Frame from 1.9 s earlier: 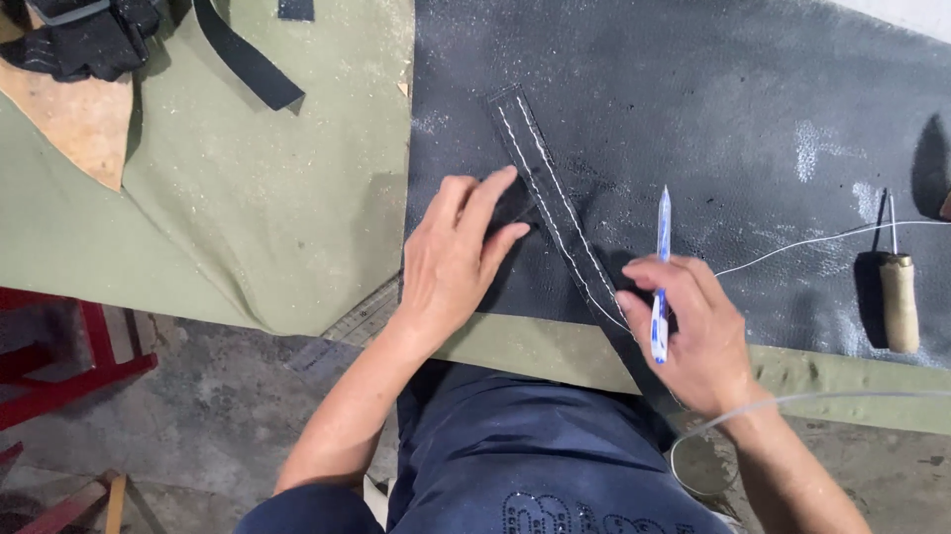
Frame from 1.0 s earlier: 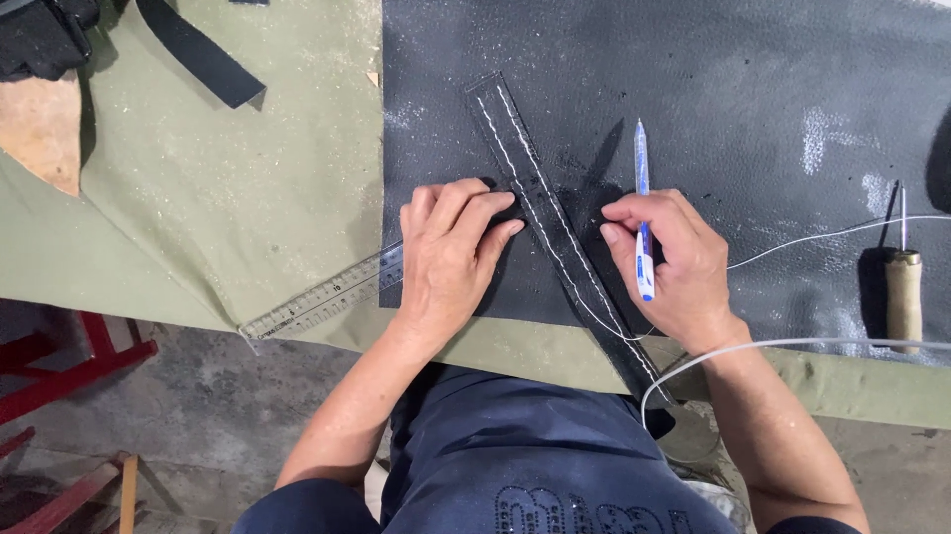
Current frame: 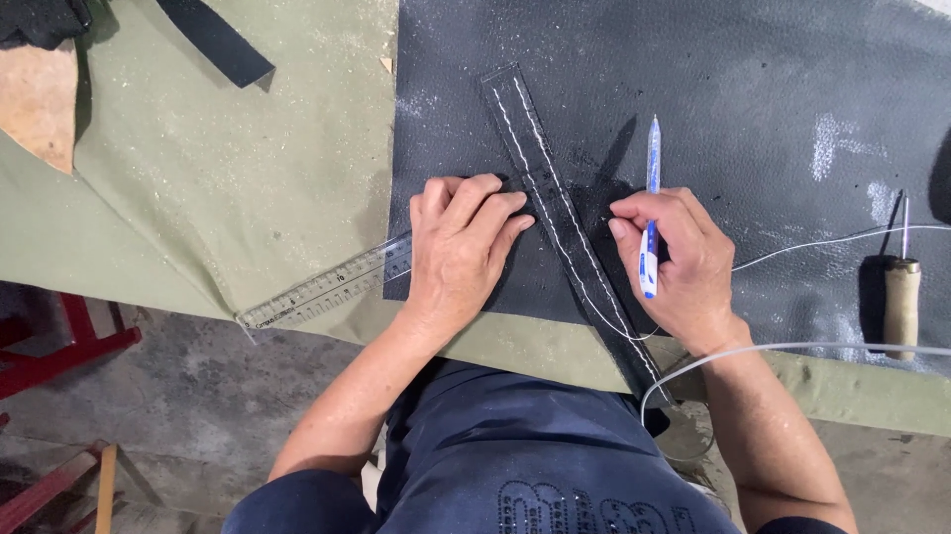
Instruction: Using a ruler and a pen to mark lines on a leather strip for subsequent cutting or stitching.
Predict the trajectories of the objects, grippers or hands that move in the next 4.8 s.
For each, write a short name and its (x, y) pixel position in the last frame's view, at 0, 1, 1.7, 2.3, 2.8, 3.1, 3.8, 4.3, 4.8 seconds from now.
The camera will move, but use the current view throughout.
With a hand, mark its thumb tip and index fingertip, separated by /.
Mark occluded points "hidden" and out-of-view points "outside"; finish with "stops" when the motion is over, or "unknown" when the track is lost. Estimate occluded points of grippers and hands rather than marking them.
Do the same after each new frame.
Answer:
clear plastic ruler: (395, 257) (373, 242) (345, 103) (372, 189) (376, 186) stops
blue and white pen: (651, 208) (655, 210) (632, 283) (625, 281) (639, 181) (658, 167) (654, 167) stops
stitched black leather strip: (576, 249) (578, 254) (578, 220) (582, 215) (578, 208) stops
left hand: (529, 216)/(522, 203) (518, 142)/(483, 78) outside (526, 150)/(522, 107) (527, 146)/(519, 128) (526, 143)/(521, 124) (525, 138)/(520, 124) (523, 139)/(520, 127) (521, 137)/(515, 138)
right hand: (620, 214)/(616, 209) (620, 226)/(619, 218) (597, 306)/(599, 281) (594, 296)/(590, 276) (601, 208)/(599, 186) (626, 179)/(621, 164) stops

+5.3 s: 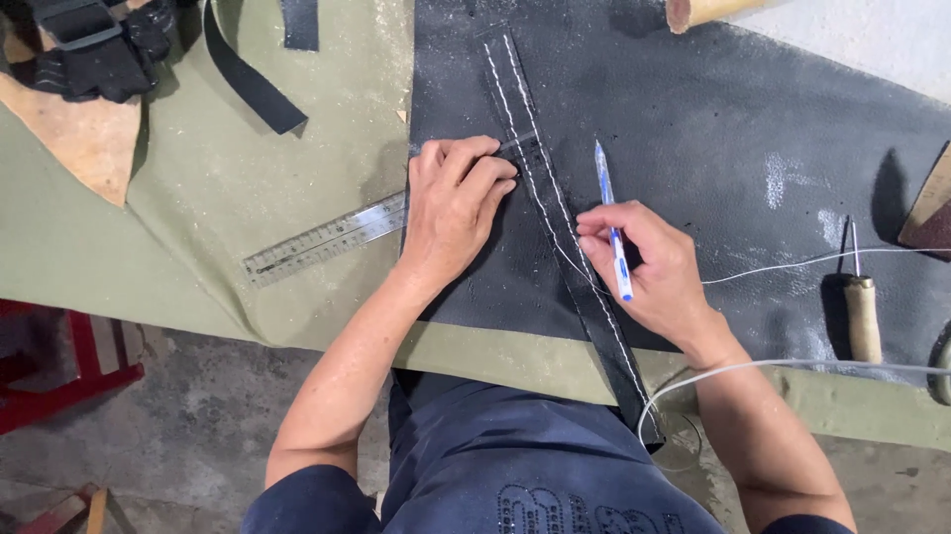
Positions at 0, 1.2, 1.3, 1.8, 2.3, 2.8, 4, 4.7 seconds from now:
clear plastic ruler: (391, 212) (406, 250) (407, 250) (405, 251) (405, 250) (405, 250) (401, 117) (416, 156)
left hand: (507, 176)/(508, 176) (524, 218)/(523, 216) (524, 218)/(522, 217) (526, 218)/(521, 218) (526, 216)/(520, 219) (525, 217)/(519, 219) (499, 32)/(492, 0) (558, 122)/(534, 46)

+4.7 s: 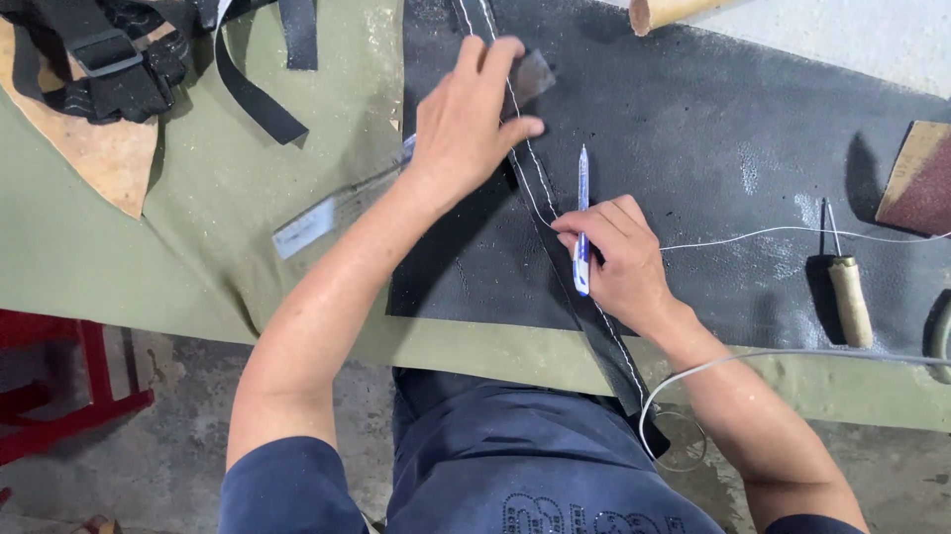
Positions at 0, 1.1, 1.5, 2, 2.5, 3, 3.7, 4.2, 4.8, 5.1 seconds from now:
clear plastic ruler: (409, 159) (394, 190) (394, 191) (404, 193) (473, 253) (529, 241) (438, 357) (330, 278) (477, 208) (461, 218)
blue and white pen: (582, 221) (556, 249) (625, 255) (676, 290) (731, 259) (883, 228) (727, 212) (688, 204) (670, 211) (670, 211)
stitched black leather strip: (547, 220) (542, 221) (552, 223) (554, 211) (540, 201) stops
white thread: (750, 234) (750, 234) (738, 250) (753, 269) (717, 274) (715, 210) (558, 262) (432, 275) (683, 345) (708, 353)
left hand: (538, 122)/(511, 54) (539, 162)/(507, 78) (552, 203)/(516, 84) (560, 197)/(520, 82) (578, 264)/(629, 218) (602, 241)/(634, 205) (469, 345)/(521, 296) (391, 250)/(376, 217) (547, 173)/(510, 73) (470, 142)/(480, 105)
right hand: (560, 234)/(558, 226) (544, 265)/(547, 259) (601, 267)/(605, 267) (644, 294)/(643, 300) (679, 283)/(709, 279) (845, 251)/(883, 237) (694, 268)/(697, 234) (724, 236)/(683, 216) (791, 406)/(790, 408) (771, 376)/(782, 380)

